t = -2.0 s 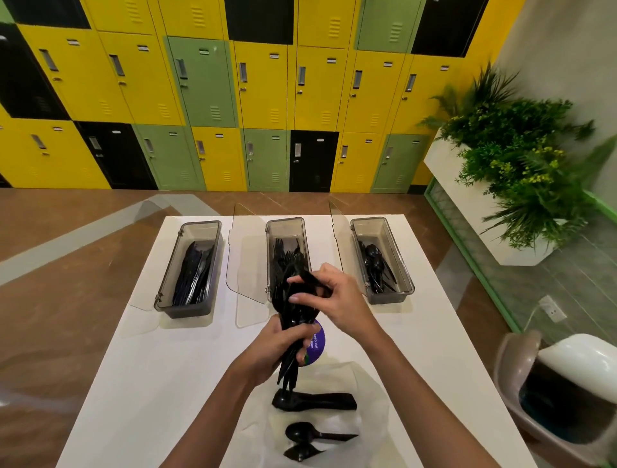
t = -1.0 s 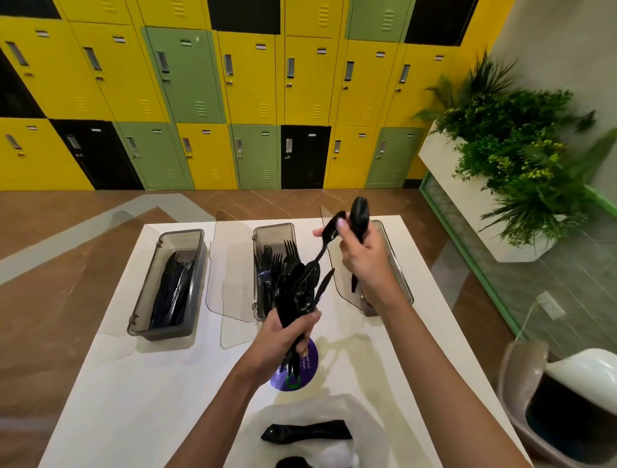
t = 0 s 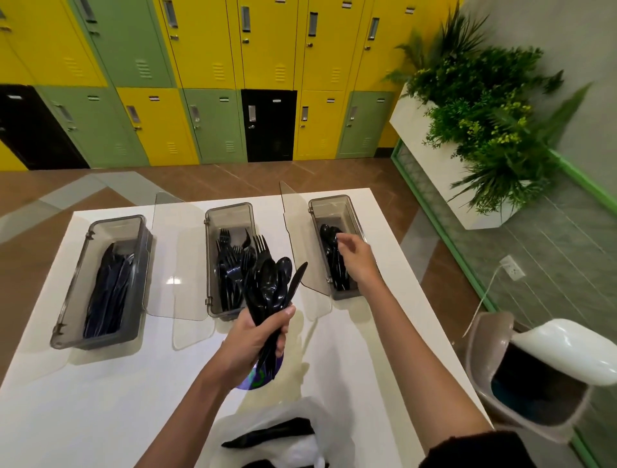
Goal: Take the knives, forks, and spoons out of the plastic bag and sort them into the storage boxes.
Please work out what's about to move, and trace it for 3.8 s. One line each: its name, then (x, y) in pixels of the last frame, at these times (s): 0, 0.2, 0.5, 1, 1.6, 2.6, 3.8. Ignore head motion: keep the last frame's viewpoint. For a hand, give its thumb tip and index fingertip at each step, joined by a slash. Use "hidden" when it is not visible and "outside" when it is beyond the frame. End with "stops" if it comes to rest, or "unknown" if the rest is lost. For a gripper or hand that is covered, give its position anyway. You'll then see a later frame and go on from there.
bunch of black plastic cutlery: (268, 304) (268, 308) (263, 312) (257, 297) (266, 298) (197, 327) outside
black plastic spoon: hidden hidden (275, 279) (286, 245) (339, 257) hidden hidden
black plastic knife: (294, 285) (296, 288) (291, 300) (284, 277) (292, 280) (266, 276) hidden
left hand: (296, 309)/(285, 328) (296, 313)/(286, 329) (293, 319)/(285, 326) (287, 307)/(281, 307) (288, 304)/(284, 315) (221, 322)/(241, 324) (12, 368)/outside
right hand: (340, 244)/(337, 235) (290, 243)/(288, 242) (256, 283)/(255, 270) (297, 216)/(298, 215) (343, 230)/(341, 220) (275, 232)/(264, 240) (59, 260)/(75, 254)

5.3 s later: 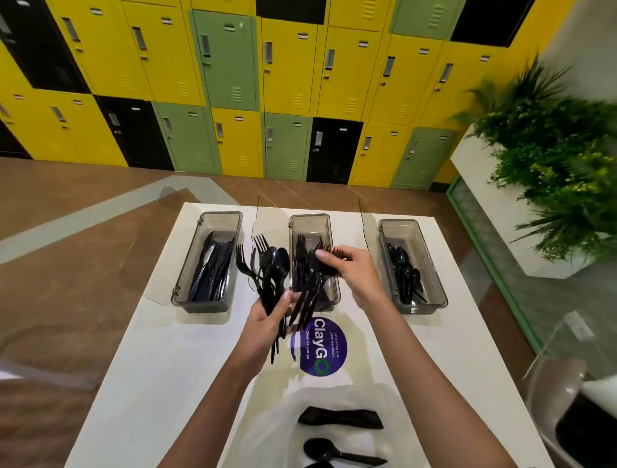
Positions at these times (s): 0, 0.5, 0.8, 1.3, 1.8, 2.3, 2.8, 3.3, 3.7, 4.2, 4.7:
bunch of black plastic cutlery: (271, 290) (263, 286) (272, 290) (292, 296) (302, 296) (301, 298) (286, 292) (287, 292) (293, 292) (297, 284) (297, 289)
small bunch of black plastic forks: (314, 285) (314, 266) (310, 272) hidden hidden hidden hidden hidden hidden hidden hidden
pair of black plastic forks: hidden hidden hidden (297, 250) (328, 244) (325, 256) (322, 238) hidden hidden hidden hidden
black plastic fork: hidden hidden hidden hidden hidden hidden (269, 293) (271, 291) (283, 288) (312, 232) hidden
left hand: (289, 292)/(302, 293) (284, 290)/(288, 297) (291, 291)/(296, 299) (310, 301)/(318, 304) (318, 305)/(329, 309) (318, 307)/(333, 311) (295, 301)/(310, 303) (297, 299)/(311, 302) (304, 301)/(318, 304) (300, 297)/(312, 299) (300, 300)/(313, 304)
right hand: (315, 254)/(318, 256) (308, 244)/(316, 242) (311, 236)/(313, 238) (295, 230)/(294, 238) (296, 242)/(300, 234) (297, 252)/(298, 252) (319, 216)/(315, 217) (303, 236)/(309, 225) (282, 272)/(281, 271) (317, 198)/(311, 197) (295, 244)/(291, 239)

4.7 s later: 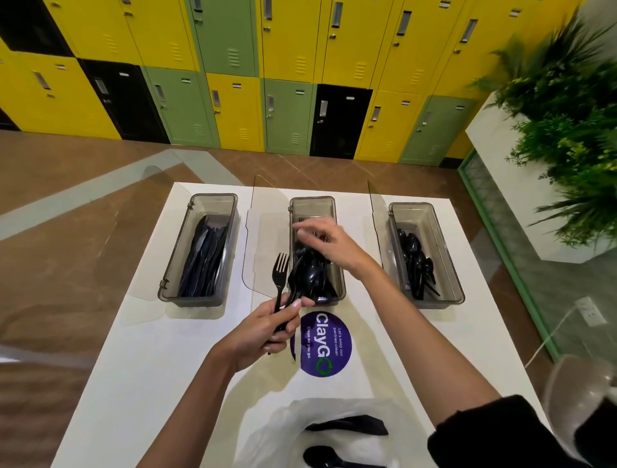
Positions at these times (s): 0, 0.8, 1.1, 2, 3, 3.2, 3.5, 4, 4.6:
bunch of black plastic cutlery: (297, 288) (299, 284) (316, 301) (411, 300) (416, 261) hidden hidden hidden hidden
bunch of black plastic knives and spoons: (344, 436) (344, 436) (344, 436) (344, 436) (344, 436) (344, 436) (344, 436) (344, 436) (320, 429)
left hand: (300, 301)/(315, 304) (295, 291)/(316, 302) (314, 290)/(337, 294) (416, 299)/(428, 325) (394, 276)/(383, 263) (385, 277)/(376, 265) (363, 323)/(363, 321) (313, 433)/(291, 387) (306, 410)/(296, 409)
right hand: (295, 235)/(291, 228) (311, 229)/(310, 233) (315, 268)/(310, 271) (412, 272)/(394, 272) (422, 260)/(438, 238) (434, 248)/(441, 232) (436, 268)/(432, 277) (332, 463)/(326, 460) (330, 428)/(324, 392)

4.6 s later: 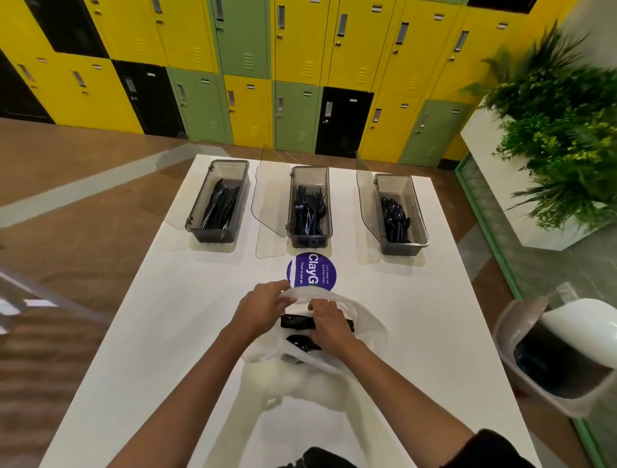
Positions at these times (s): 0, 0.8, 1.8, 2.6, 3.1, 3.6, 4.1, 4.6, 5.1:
bunch of black plastic knives and spoons: (307, 330) (305, 325) (311, 327) (311, 319) (332, 269) (329, 259) (320, 262) (305, 249) (307, 250)
translucent white plastic bag: (313, 343) (316, 339) (315, 340) (312, 327) (314, 334) (310, 344) stops
black plastic knife: hidden hidden hidden hidden hidden hidden hidden (325, 247) (343, 253)
left hand: (294, 295)/(287, 298) (288, 308)/(288, 289) (283, 307)/(286, 283) (280, 285)/(274, 280) (284, 292)/(278, 282) (321, 253)/(336, 266) (333, 266)/(335, 274) (317, 252)/(328, 249) (321, 257)/(324, 257)
right hand: (314, 328)/(311, 305) (306, 335)/(304, 315) (307, 347)/(300, 321) (310, 327)/(304, 323) (316, 255)/(311, 266) (317, 233)/(299, 247) (312, 235)/(298, 245) (331, 232)/(329, 234) (317, 220)/(328, 223)

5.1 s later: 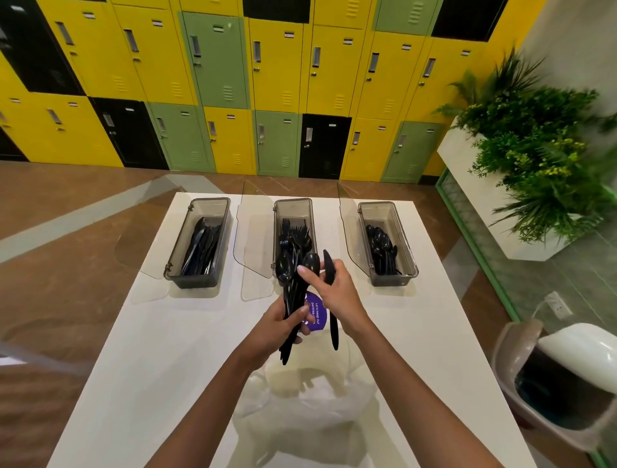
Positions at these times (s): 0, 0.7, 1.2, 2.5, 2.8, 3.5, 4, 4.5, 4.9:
bunch of black plastic knives and spoons: (293, 297) (268, 285) (181, 268) (181, 264) (180, 263) (179, 258) (174, 265) (167, 274) (173, 263)
black plastic knife: (332, 299) (313, 286) (225, 241) hidden hidden hidden hidden hidden hidden
bunch of black plastic knives: hidden hidden hidden hidden hidden (191, 243) (195, 230) (207, 233) (201, 248)
left hand: (308, 305)/(312, 303) (281, 287)/(283, 281) (193, 277)/(195, 275) (184, 272)/(190, 282) (181, 275)/(187, 281) (175, 265)/(190, 259) (171, 273)/(184, 278) (161, 280)/(176, 274) (170, 270)/(182, 266)
right hand: (302, 266)/(314, 266) (288, 250)/(288, 250) (221, 220)/(210, 221) (171, 236)/(186, 239) (176, 242)/(181, 240) (176, 232)/(178, 232) (188, 211)/(187, 211) (199, 212)/(211, 209) (184, 220)/(191, 229)

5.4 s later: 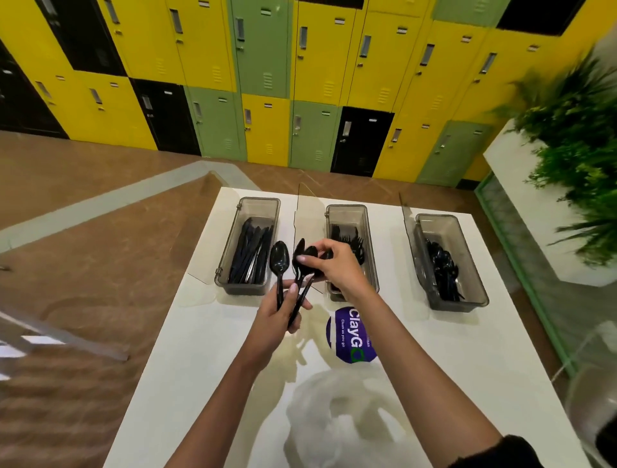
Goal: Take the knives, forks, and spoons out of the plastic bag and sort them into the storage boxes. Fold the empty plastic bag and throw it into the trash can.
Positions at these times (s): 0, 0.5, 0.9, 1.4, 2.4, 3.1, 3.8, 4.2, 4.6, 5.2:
bunch of black plastic knives and spoons: (295, 278) (354, 307) (384, 300) (452, 270) (457, 277) hidden hidden hidden hidden hidden
translucent white plastic bag: (355, 420) (355, 420) (355, 420) (355, 420) (355, 420) (358, 395) (375, 357) (408, 350) (373, 381) (365, 394)
left hand: (297, 284)/(306, 285) (360, 303)/(371, 322) (386, 291)/(399, 309) (420, 285)/(421, 295) (452, 318)/(429, 340) (438, 407)/(436, 383) (469, 371)/(457, 378) (440, 392)/(411, 364) (363, 431)/(351, 421) (362, 356)/(362, 355)
right hand: (299, 258)/(306, 255) (348, 282)/(350, 276) (382, 271)/(377, 270) (453, 252)/(460, 244) (474, 267)/(469, 261) (439, 429)/(423, 413) (446, 377)/(436, 362) (482, 371)/(504, 375) (445, 452)/(449, 435) (437, 370)/(427, 373)

